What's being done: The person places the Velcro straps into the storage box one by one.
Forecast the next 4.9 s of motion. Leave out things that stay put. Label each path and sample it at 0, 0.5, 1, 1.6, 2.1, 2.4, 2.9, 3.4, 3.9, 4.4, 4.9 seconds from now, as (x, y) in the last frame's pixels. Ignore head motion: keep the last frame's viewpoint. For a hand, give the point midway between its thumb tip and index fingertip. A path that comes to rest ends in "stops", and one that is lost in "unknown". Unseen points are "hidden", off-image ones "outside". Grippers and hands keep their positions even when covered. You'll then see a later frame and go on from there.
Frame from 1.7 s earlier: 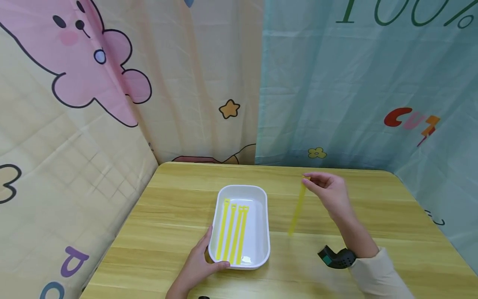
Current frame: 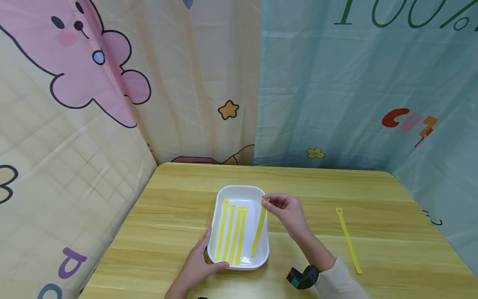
yellow Velcro strap: (259, 229) (257, 233) (253, 234) (251, 233) stops
right hand: (261, 202) (259, 204) (254, 205) (251, 201) (248, 201) (248, 201) (248, 201) (250, 200) (253, 199) (275, 192) (304, 194)

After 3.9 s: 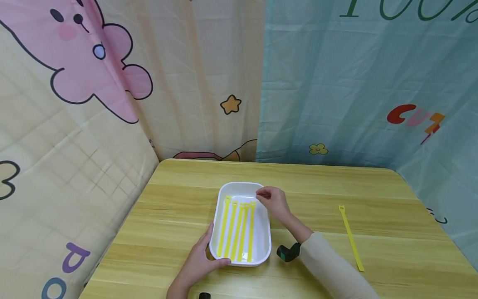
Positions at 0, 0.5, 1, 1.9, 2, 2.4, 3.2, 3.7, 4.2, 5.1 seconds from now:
yellow Velcro strap: (351, 238) (351, 238) (351, 238) (351, 238) (351, 238) (351, 238) (347, 236) (346, 237) (341, 235) (330, 231)
right hand: (255, 196) (277, 189) (307, 192) (341, 199) (342, 199) (342, 206) (340, 208) (342, 209) (345, 207) (330, 195)

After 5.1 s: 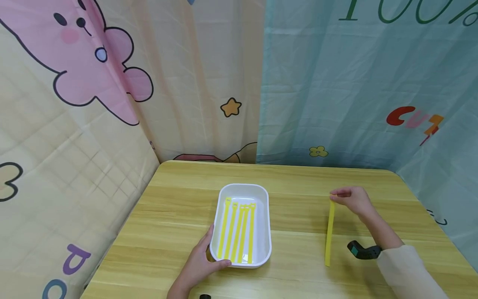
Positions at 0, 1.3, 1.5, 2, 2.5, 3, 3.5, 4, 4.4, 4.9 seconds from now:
yellow Velcro strap: (329, 232) (315, 211) (308, 206) (285, 205) (268, 221) (263, 231) (262, 233) (260, 231) stops
right hand: (330, 197) (317, 178) (313, 174) (296, 175) (275, 192) (266, 204) (264, 206) (261, 203) (257, 202) (256, 201)

